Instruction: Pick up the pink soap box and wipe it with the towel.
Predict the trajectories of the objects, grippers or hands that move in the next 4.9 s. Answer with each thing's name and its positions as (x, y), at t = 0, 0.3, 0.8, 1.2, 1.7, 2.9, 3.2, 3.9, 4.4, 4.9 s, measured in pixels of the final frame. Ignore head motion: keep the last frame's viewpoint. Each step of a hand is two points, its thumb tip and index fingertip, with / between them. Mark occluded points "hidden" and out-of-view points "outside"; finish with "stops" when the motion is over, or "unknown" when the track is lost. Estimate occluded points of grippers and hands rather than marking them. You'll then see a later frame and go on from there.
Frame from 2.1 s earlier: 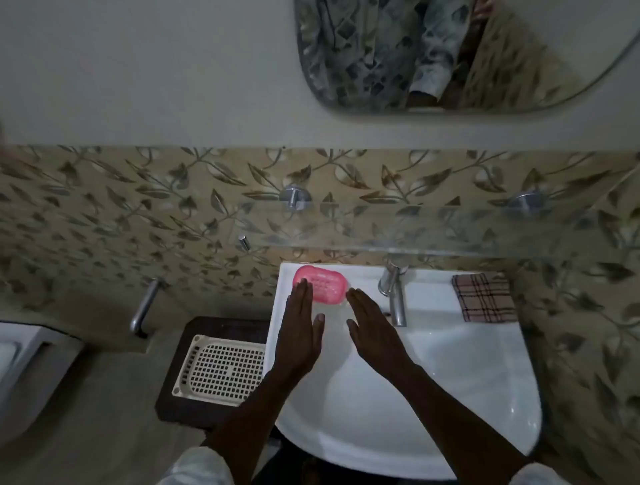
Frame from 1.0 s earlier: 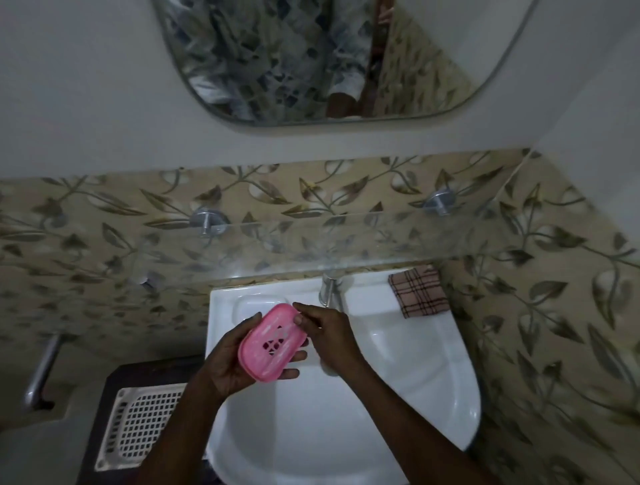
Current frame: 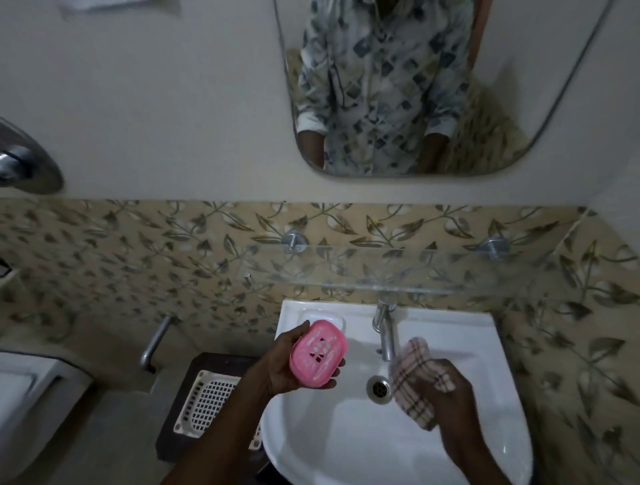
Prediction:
pink soap box: (318, 354) (330, 348) (315, 337) (323, 343) (319, 338) (322, 325) (325, 329) (331, 342) (329, 338) (327, 333)
plaid towel: (418, 381) (349, 381) (371, 319) (339, 360) (336, 347) (324, 344) (338, 331) (349, 323) (353, 327) (343, 323)
left hand: (312, 322)/(338, 351) (328, 318)/(350, 342) (320, 309)/(339, 335) (328, 314)/(347, 337) (324, 310)/(343, 330) (312, 301)/(338, 312) (320, 304)/(345, 316) (333, 309)/(355, 318) (326, 309)/(349, 318) (317, 308)/(343, 315)
right hand: (408, 377)/(412, 367) (362, 380)/(348, 364) (371, 327)/(371, 312) (355, 355)/(338, 354) (343, 348)/(331, 348) (328, 344)/(317, 324) (322, 321)/(322, 315) (339, 317)/(330, 314) (345, 315)/(345, 309) (341, 323)/(336, 310)

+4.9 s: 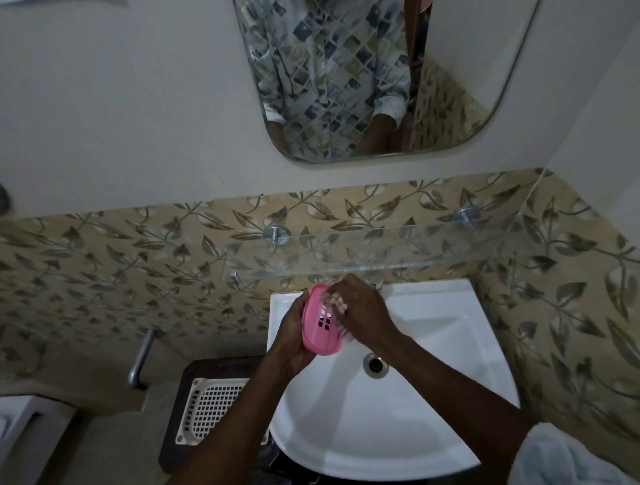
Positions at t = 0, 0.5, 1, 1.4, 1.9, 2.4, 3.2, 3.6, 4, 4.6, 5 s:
pink soap box: (322, 320) (322, 322) (319, 321) (325, 324) (322, 323) (320, 314) (315, 303) (318, 325) (320, 335) (314, 322) (312, 318)
plaid towel: (337, 308) (332, 315) (320, 327) (334, 308) (333, 310) (337, 324) (332, 325) (345, 305) (328, 327) (325, 337) (390, 329)
left hand: (309, 298)/(335, 300) (328, 297)/(341, 307) (320, 297)/(344, 306) (319, 297)/(345, 303) (319, 293)/(343, 302) (310, 292)/(332, 294) (309, 295)/(333, 295) (306, 303)/(331, 310) (317, 305)/(341, 314) (318, 297)/(339, 308) (298, 296)/(329, 303)
right hand: (334, 308)/(328, 296) (329, 319)/(319, 318) (328, 320)/(314, 309) (335, 309)/(321, 294) (335, 319)/(320, 300) (336, 304)/(344, 302) (326, 302)/(334, 306) (348, 305)/(338, 291) (326, 326)/(316, 326) (340, 337)/(319, 331) (387, 314)/(394, 304)

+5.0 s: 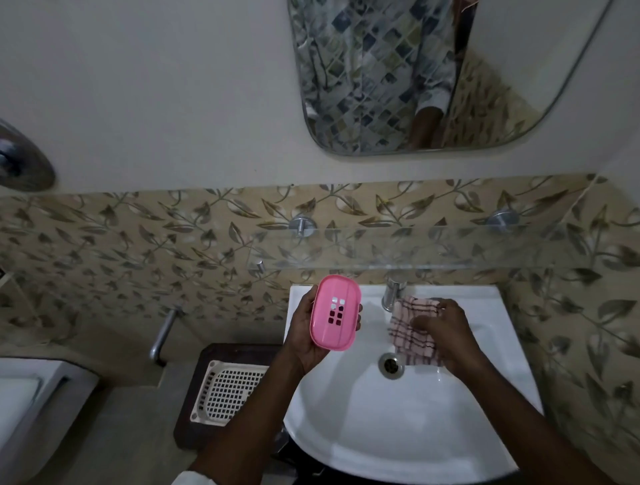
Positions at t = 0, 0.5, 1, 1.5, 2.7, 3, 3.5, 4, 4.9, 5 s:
pink soap box: (335, 313) (346, 302) (344, 307) (340, 311) (343, 310) (344, 316) (348, 317) (361, 324) (341, 311) (337, 309)
plaid towel: (414, 331) (344, 343) (350, 342) (347, 341) (359, 336) (363, 324) (368, 308) (382, 341) (382, 334) (398, 328)
left hand: (323, 290)/(353, 299) (329, 288)/(354, 297) (331, 290)/(348, 298) (333, 290)/(348, 301) (329, 284)/(351, 296) (343, 286)/(362, 307) (346, 287)/(364, 305) (357, 300)/(367, 291) (326, 286)/(351, 300) (321, 286)/(349, 299)
right hand: (412, 315)/(420, 306) (349, 345)/(343, 335) (351, 340)/(343, 333) (346, 342)/(338, 337) (359, 340)/(354, 336) (369, 327)/(365, 333) (378, 299)/(379, 300) (371, 300)/(382, 309) (379, 304)/(380, 293) (397, 305)/(401, 298)

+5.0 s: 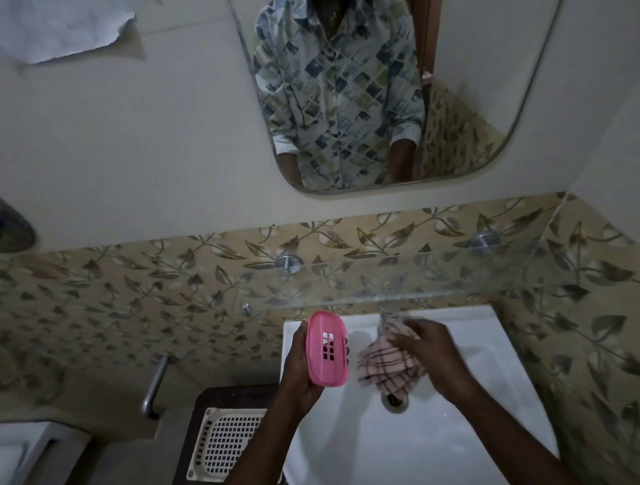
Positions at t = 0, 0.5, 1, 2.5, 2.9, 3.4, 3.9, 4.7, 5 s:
pink soap box: (327, 348) (340, 361) (336, 375) (337, 357) (332, 349) (328, 349) (339, 355) (336, 356) (329, 355)
plaid towel: (391, 362) (376, 347) (335, 347) (367, 339) (374, 372) (349, 369) (350, 375) (352, 377) (335, 374)
left hand: (308, 326)/(339, 335) (329, 331)/(355, 341) (338, 337)/(359, 347) (329, 334)/(335, 322) (315, 329)/(336, 330) (306, 326)/(335, 336) (321, 319)/(353, 341) (324, 327)/(354, 342) (317, 326)/(349, 339)
right hand: (388, 338)/(391, 330) (370, 343)/(376, 315) (348, 355)/(333, 346) (356, 328)/(351, 334) (358, 349)/(357, 343) (363, 379)/(342, 360) (346, 381)/(348, 361) (364, 379)/(353, 368) (336, 380)/(330, 367)

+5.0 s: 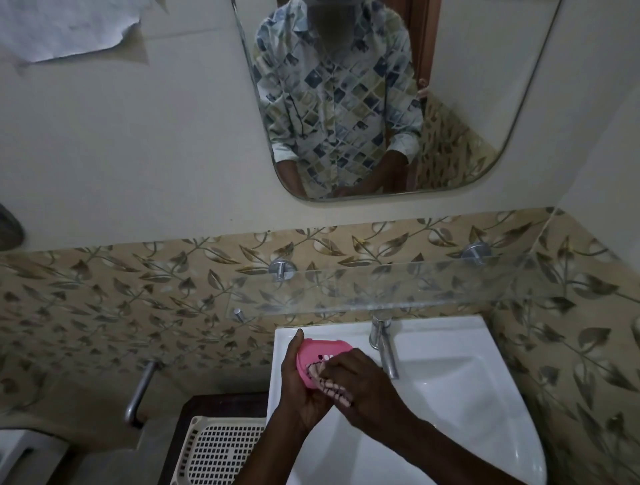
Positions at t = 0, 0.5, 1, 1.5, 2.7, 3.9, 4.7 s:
pink soap box: (322, 362) (322, 361) (319, 365) (327, 365) (354, 346) (335, 368) (343, 380)
plaid towel: (328, 382) (338, 349) (352, 396) (383, 402) (399, 380) (347, 374) (369, 397)
left hand: (311, 333)/(343, 346) (313, 333)/(339, 338) (305, 348)/(313, 336) (308, 345)/(331, 333) (358, 373)/(341, 316) (332, 341)/(356, 355) (342, 349)/(365, 369)
right hand: (328, 387)/(323, 374) (344, 364)/(332, 338) (338, 376)/(344, 385) (363, 363)/(358, 375) (376, 344)/(378, 358) (369, 381)/(346, 377) (371, 387)/(361, 377)

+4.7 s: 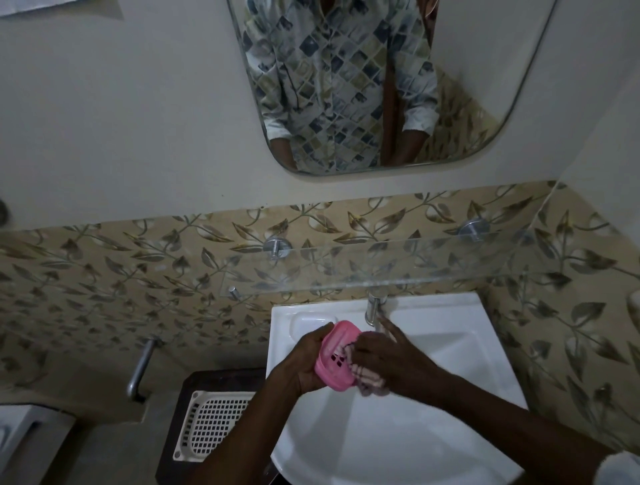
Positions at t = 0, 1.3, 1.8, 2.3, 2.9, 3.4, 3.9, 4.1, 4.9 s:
pink soap box: (338, 355) (326, 324) (327, 329) (327, 327) (334, 333) (334, 352) (338, 345) stops
plaid towel: (364, 371) (343, 371) (352, 364) (351, 364) (360, 354) (358, 366) (352, 370) (355, 361) (349, 371)
left hand: (337, 325)/(360, 344) (313, 302)/(339, 319) (315, 303)/(329, 315) (318, 305)/(342, 315) (299, 308)/(345, 326) (336, 333)/(356, 344) (337, 324)/(355, 335) (334, 317)/(354, 329) (331, 316)/(349, 329)
right hand: (366, 361)/(356, 351) (342, 373)/(331, 337) (351, 367)/(345, 342) (347, 342)/(338, 345) (355, 362)/(354, 347) (369, 383)/(346, 364) (361, 366)/(348, 362) (357, 371)/(344, 362) (354, 373)/(341, 365)

